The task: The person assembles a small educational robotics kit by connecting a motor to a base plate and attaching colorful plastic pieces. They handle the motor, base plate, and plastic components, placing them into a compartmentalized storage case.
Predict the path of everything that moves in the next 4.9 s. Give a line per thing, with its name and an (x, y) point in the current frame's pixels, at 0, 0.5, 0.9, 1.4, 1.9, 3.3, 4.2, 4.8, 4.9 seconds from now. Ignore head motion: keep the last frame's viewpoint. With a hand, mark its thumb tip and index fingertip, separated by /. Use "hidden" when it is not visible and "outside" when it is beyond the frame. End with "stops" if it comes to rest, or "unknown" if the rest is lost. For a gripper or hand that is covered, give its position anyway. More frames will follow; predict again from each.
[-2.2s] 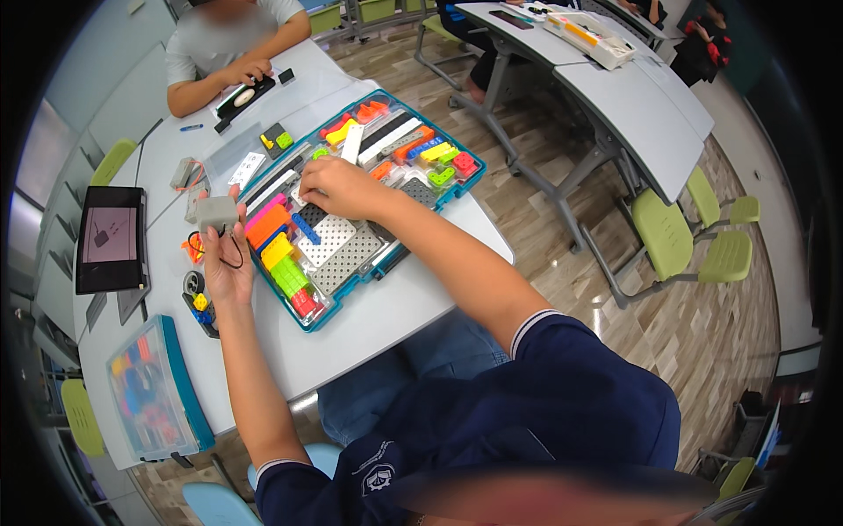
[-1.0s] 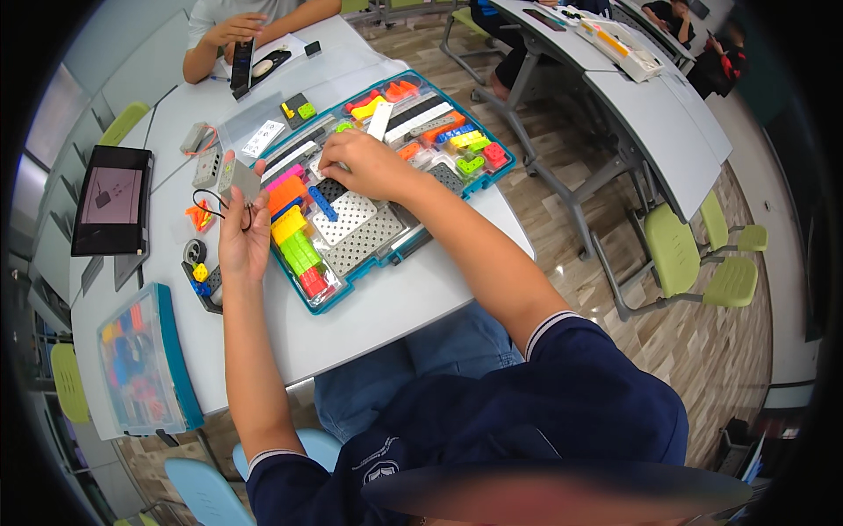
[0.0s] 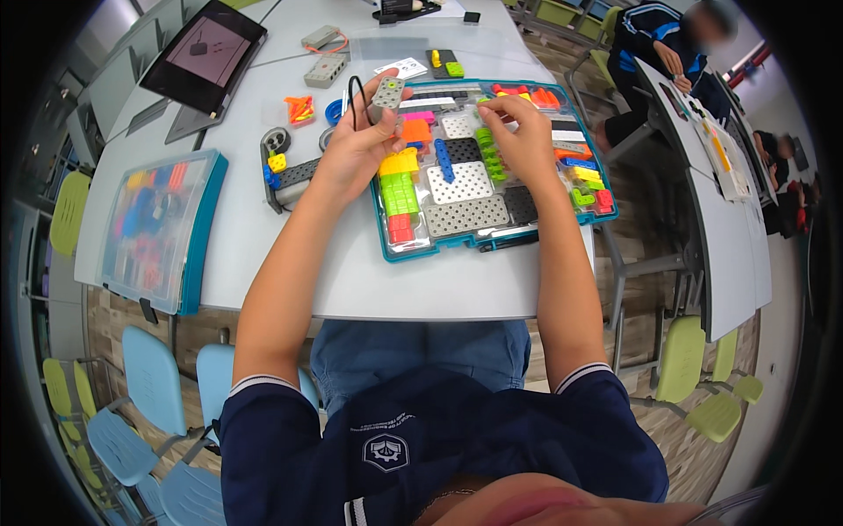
gray motor with black cable: (386, 96) (332, 73) (381, 87) (409, 105) (393, 98) (459, 104) stops
left hand: (396, 109)/(394, 74) (329, 77)/(344, 59) (388, 102)/(382, 72) (414, 118)/(407, 89) (395, 106)/(400, 87) (375, 80)/(383, 71) (285, 113)/(290, 105) stops
right hand: (483, 110)/(484, 105) (483, 113)/(485, 106) (481, 118)/(484, 107) (480, 119)/(483, 111) (507, 105)/(508, 100) (444, 123)/(456, 99) (446, 121)/(464, 104) stops

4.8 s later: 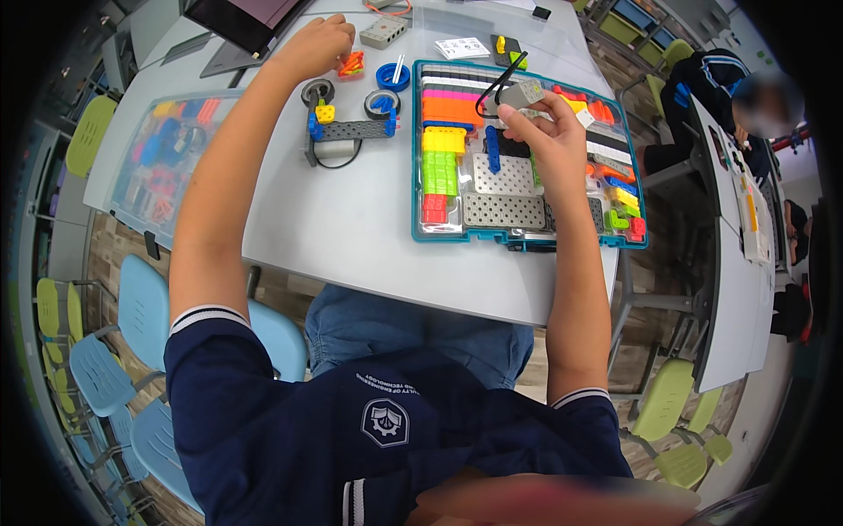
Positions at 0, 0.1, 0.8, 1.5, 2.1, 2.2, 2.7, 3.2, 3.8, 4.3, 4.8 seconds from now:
left hand: (336, 67)/(337, 64) (337, 67)/(338, 64) (338, 68)/(341, 61) (344, 63)/(346, 57) (359, 14)/(348, 29) (355, 12)/(347, 26) (357, 48)/(354, 45) (353, 52)/(352, 46) (350, 56)/(348, 40) (353, 55)/(348, 47) (357, 53)/(345, 46)

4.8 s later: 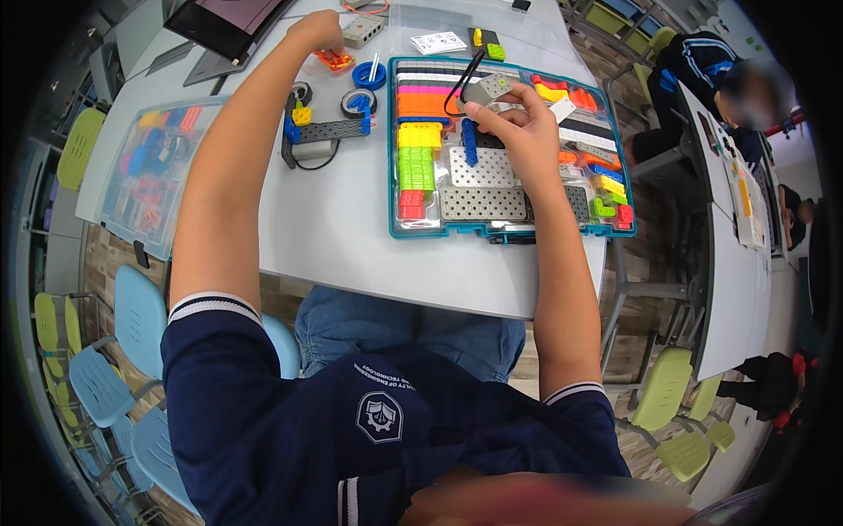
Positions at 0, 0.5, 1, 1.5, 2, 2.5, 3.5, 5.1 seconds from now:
gray motor with black cable: (487, 89) (487, 89) (487, 89) (488, 89) (486, 91) (485, 91) (504, 85) (502, 108)
left hand: (336, 53)/(324, 47) (336, 54)/(326, 48) (339, 56)/(329, 40) (338, 56)/(325, 44) (334, 56)/(320, 55) (332, 55)/(319, 51) (419, 73)/(411, 72) (427, 116)/(419, 107)
right hand: (468, 108)/(496, 90) (468, 109)/(494, 90) (468, 108)/(494, 90) (468, 108)/(494, 91) (468, 110)/(494, 93) (467, 110)/(493, 94) (482, 98)/(508, 88) (477, 121)/(508, 103)

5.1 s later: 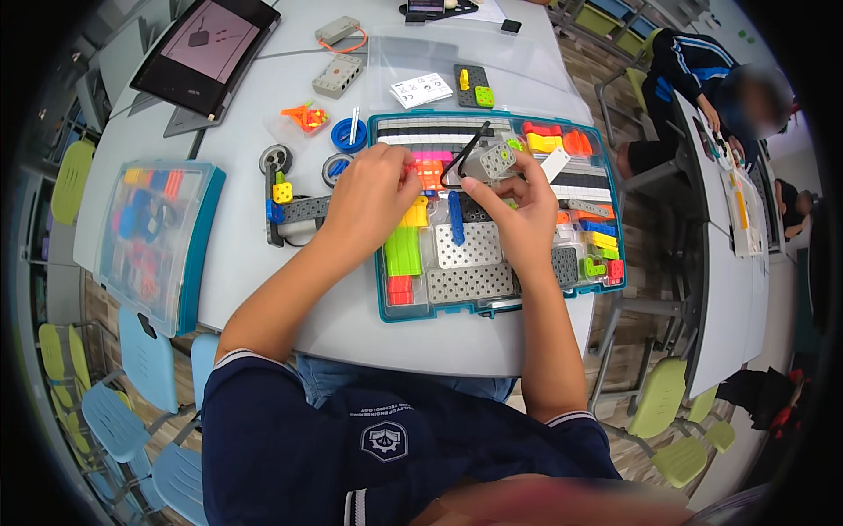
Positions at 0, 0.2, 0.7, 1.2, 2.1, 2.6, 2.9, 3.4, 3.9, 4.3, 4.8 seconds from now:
gray motor with black cable: (491, 162) (493, 159) (491, 160) (490, 159) (490, 159) (495, 171) (498, 175) (502, 177) (502, 178) (501, 177) (498, 169)
left hand: (412, 174)/(405, 162) (411, 170)/(405, 160) (413, 172)/(407, 159) (416, 171)/(410, 159) (378, 2)/outside (402, 2)/outside (414, 2)/outside outside outside stops
right hand: (465, 182)/(497, 152) (467, 183)/(497, 152) (466, 183)/(498, 153) (464, 182)/(497, 153) (466, 181)/(499, 150) (468, 190)/(504, 154) (469, 195)/(505, 156) (470, 198)/(507, 158) (471, 199)/(507, 158) (471, 199)/(508, 157) (470, 190)/(507, 155)

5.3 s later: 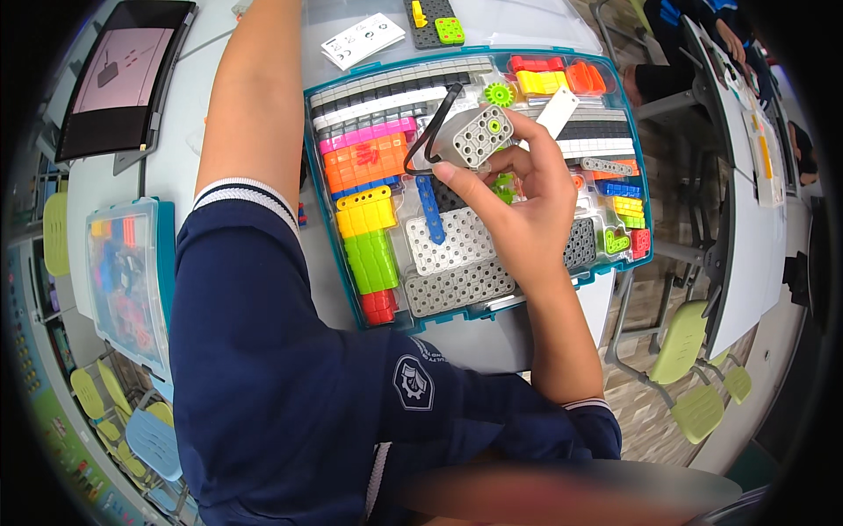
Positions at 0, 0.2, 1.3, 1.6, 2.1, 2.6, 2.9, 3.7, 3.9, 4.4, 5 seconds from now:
gray motor with black cable: (477, 137) (477, 138) (477, 137) (478, 137) (476, 138) (476, 139) (475, 137) (473, 134) (471, 130) (465, 118) (468, 101)
left hand: outside outside outside outside outside outside outside outside outside outside (304, 95)/(309, 63)
right hand: (441, 173)/(487, 115) (441, 175)/(489, 117) (442, 176)/(487, 116) (443, 175)/(488, 116) (443, 175)/(488, 117) (444, 176)/(487, 118) (443, 175)/(486, 117) (442, 171)/(488, 116) (443, 168)/(487, 113) (438, 158)/(485, 104) (437, 137)/(482, 92)

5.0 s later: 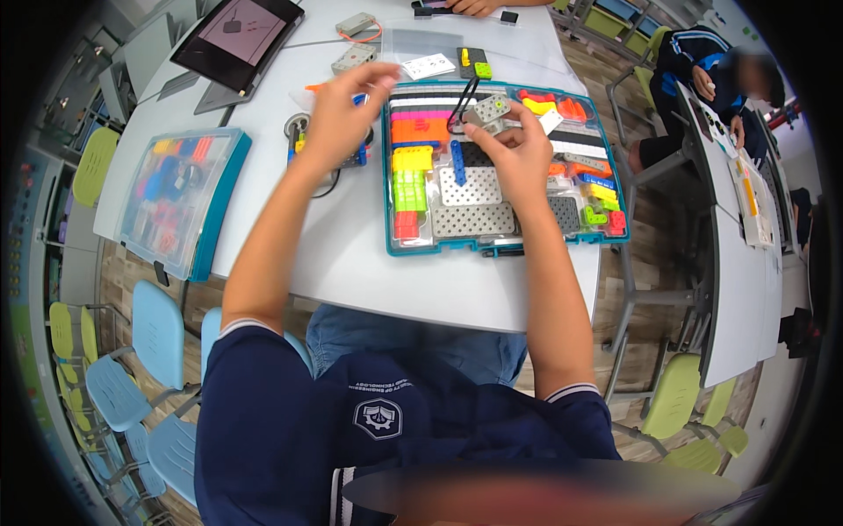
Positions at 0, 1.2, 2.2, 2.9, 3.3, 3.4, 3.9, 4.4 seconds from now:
gray motor with black cable: (489, 112) (450, 136) (431, 181) (426, 190) (428, 193) (429, 194) (430, 186) (413, 150)
left hand: (391, 82)/(397, 67) (452, 164)/(450, 103) (464, 210)/(458, 182) (457, 212)/(450, 187) (458, 213)/(451, 189) (458, 213)/(452, 190) (456, 207)/(451, 183) (442, 160)/(432, 142)
right hand: (467, 129)/(499, 110) (454, 157)/(459, 116) (403, 67)/(410, 67) (342, 89)/(340, 81) (341, 87)/(339, 80) (338, 83)/(341, 80) (340, 63)/(347, 61) (443, 76)/(447, 77)

